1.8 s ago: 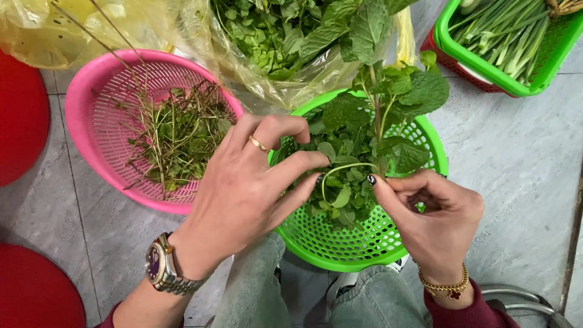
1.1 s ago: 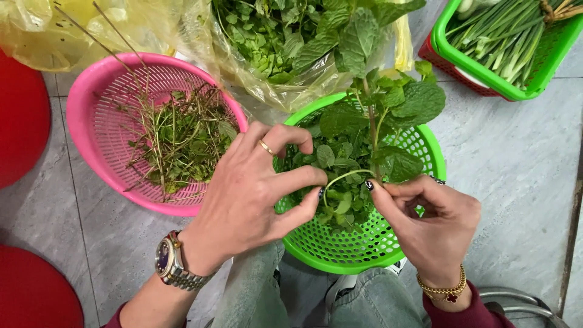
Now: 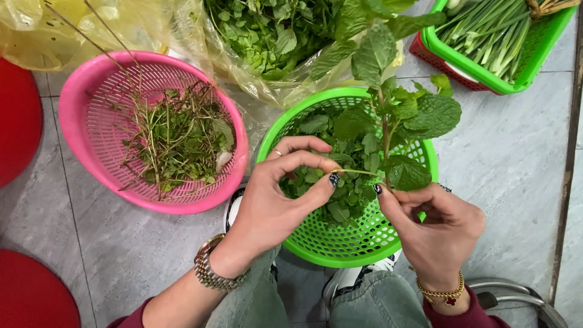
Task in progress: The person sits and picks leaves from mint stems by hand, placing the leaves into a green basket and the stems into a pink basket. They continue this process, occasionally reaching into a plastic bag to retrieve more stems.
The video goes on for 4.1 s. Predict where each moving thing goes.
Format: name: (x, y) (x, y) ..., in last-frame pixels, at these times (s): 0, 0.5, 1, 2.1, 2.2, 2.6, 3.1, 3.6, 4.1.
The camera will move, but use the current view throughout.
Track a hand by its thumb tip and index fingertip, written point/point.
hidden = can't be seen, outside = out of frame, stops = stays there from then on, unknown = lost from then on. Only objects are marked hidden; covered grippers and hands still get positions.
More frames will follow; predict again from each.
leafy mint sprig: (385, 108) (376, 107) (390, 118) (407, 121) (415, 122) (416, 134) (423, 130) stops
left hand: (332, 181)/(339, 170) (322, 168)/(324, 162) (330, 178)/(332, 159) (329, 171)/(327, 162) (337, 171)/(335, 164) (368, 182)/(365, 180) (360, 181)/(363, 179) (363, 181)/(368, 172) (362, 180)/(361, 176)
right hand: (382, 188)/(392, 199) (381, 196)/(391, 205) (376, 197)/(385, 194) (382, 172)/(380, 156) (388, 174)/(388, 158) (414, 193)/(417, 181) (381, 181)/(379, 178) (379, 181)/(380, 176) (373, 180)/(373, 175)

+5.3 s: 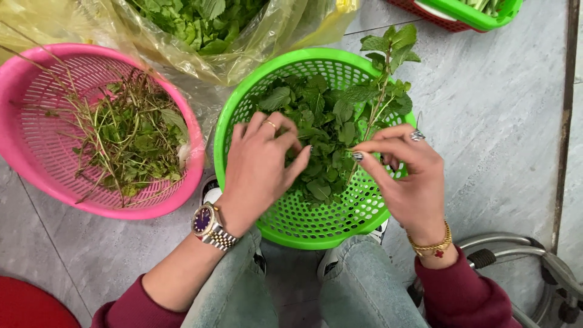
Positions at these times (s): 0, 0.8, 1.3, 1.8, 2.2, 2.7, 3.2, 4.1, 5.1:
leafy mint sprig: (383, 89) (384, 101) (383, 101) (369, 52) (294, 50) (366, 36) (331, 68) (389, 87) (411, 77)
left hand: (312, 151)/(293, 153) (367, 149)/(374, 142) (363, 155)/(365, 138) (340, 145)/(343, 138) (247, 171)/(249, 164) (122, 167)/(128, 154) (309, 165)/(312, 146) (322, 173)/(320, 151) (265, 161)/(271, 153)
right hand: (358, 155)/(357, 146) (352, 194)/(349, 178) (367, 170)/(364, 173) (351, 152)/(349, 149) (303, 164)/(299, 157) (350, 158)/(339, 151) (328, 184)/(320, 187) (345, 165)/(345, 157) (378, 160)/(376, 166)

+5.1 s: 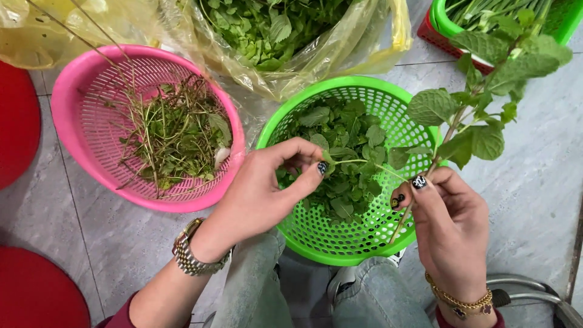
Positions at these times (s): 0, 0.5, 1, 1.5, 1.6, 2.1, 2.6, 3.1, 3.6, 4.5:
leafy mint sprig: (465, 114) (449, 110) (445, 115) (453, 115) (453, 115) (447, 116) (455, 114) (453, 114) (474, 116) (459, 119)
left hand: (319, 172)/(324, 165) (325, 180)/(334, 161) (330, 184)/(321, 173) (328, 168)/(339, 161) (332, 174)/(338, 165) (333, 169)/(338, 161) (326, 166)/(326, 155) (327, 168)/(324, 158) (334, 184)/(342, 166) (346, 183)/(348, 177)
right hand: (418, 184)/(416, 190) (416, 185)/(418, 189) (407, 190)/(418, 193) (416, 186)/(422, 194) (417, 187)/(423, 191) (412, 188)/(417, 193) (419, 187)/(425, 193) (417, 187)/(423, 193) (411, 196)/(417, 197) (398, 199)/(411, 199)

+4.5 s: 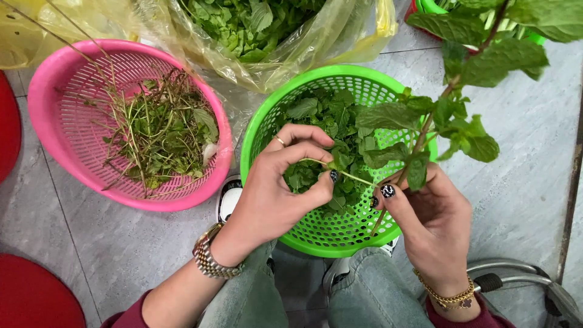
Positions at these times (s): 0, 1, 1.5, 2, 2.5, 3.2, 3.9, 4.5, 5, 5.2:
leafy mint sprig: (442, 108) (410, 109) (401, 107) (425, 72) (397, 41) (347, 34) (368, 102) (363, 110) stops
left hand: (331, 177)/(332, 170) (339, 175)/(330, 171) (323, 161)/(318, 149) (331, 174)/(346, 160) (318, 147)/(328, 122) (230, 139)/(236, 131) (325, 183)/(319, 139) (338, 176)/(347, 169) (343, 180)/(325, 168) (348, 177)/(358, 162)
right hand: (385, 191)/(397, 190) (378, 193)/(389, 193) (373, 196)/(383, 193) (381, 156)/(379, 155) (352, 134)/(352, 127) (323, 119)/(324, 105) (339, 189)/(338, 182) (348, 202)/(346, 193) (351, 192)/(355, 192) (349, 193)/(356, 191)

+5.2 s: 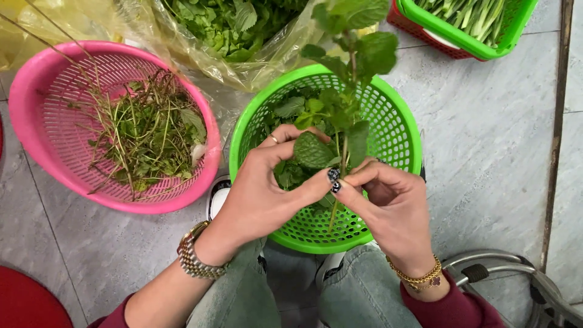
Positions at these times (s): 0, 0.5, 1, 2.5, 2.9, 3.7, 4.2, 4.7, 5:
leafy mint sprig: (348, 109) (340, 110) (355, 98) (395, 104) (388, 105) (402, 102) (398, 104) (396, 104) (412, 100)
left hand: (332, 172)/(342, 157) (324, 166)/(322, 172) (320, 172)/(312, 173) (312, 181)/(301, 156) (312, 178)/(313, 169) (318, 178)/(322, 173) (317, 175)/(319, 164) (318, 171)/(321, 164) (304, 160)/(309, 152)
right hand: (334, 188)/(342, 186) (330, 189)/(336, 191) (334, 188)/(338, 188) (360, 160)/(362, 175) (357, 164)/(357, 176) (360, 168)/(360, 174) (355, 172)/(356, 176) (353, 170)/(355, 175) (364, 163)/(367, 172)

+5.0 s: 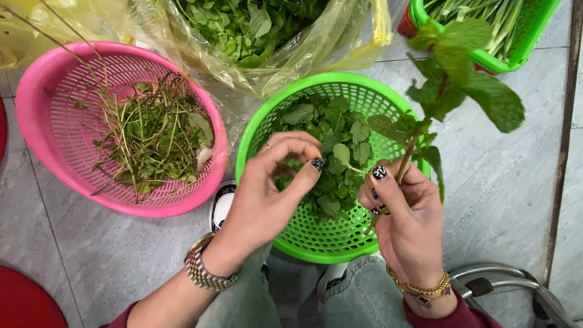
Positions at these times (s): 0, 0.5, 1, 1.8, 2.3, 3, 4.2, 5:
leafy mint sprig: (428, 114) (402, 114) (412, 115) (367, 90) (279, 59) (234, 55) (388, 92) (400, 89)
left hand: (316, 170)/(321, 162) (333, 178)/(330, 167) (313, 159)/(309, 142) (326, 177)/(329, 151) (271, 133)/(270, 116) (177, 154)/(181, 169) (326, 153)/(316, 139) (311, 176)/(320, 159)
right hand: (377, 175)/(379, 184) (365, 181)/(367, 182) (375, 176)/(377, 179) (371, 153)/(353, 149) (289, 137)/(295, 130) (258, 119)/(266, 97) (369, 160)/(379, 163) (377, 160)/(390, 162)

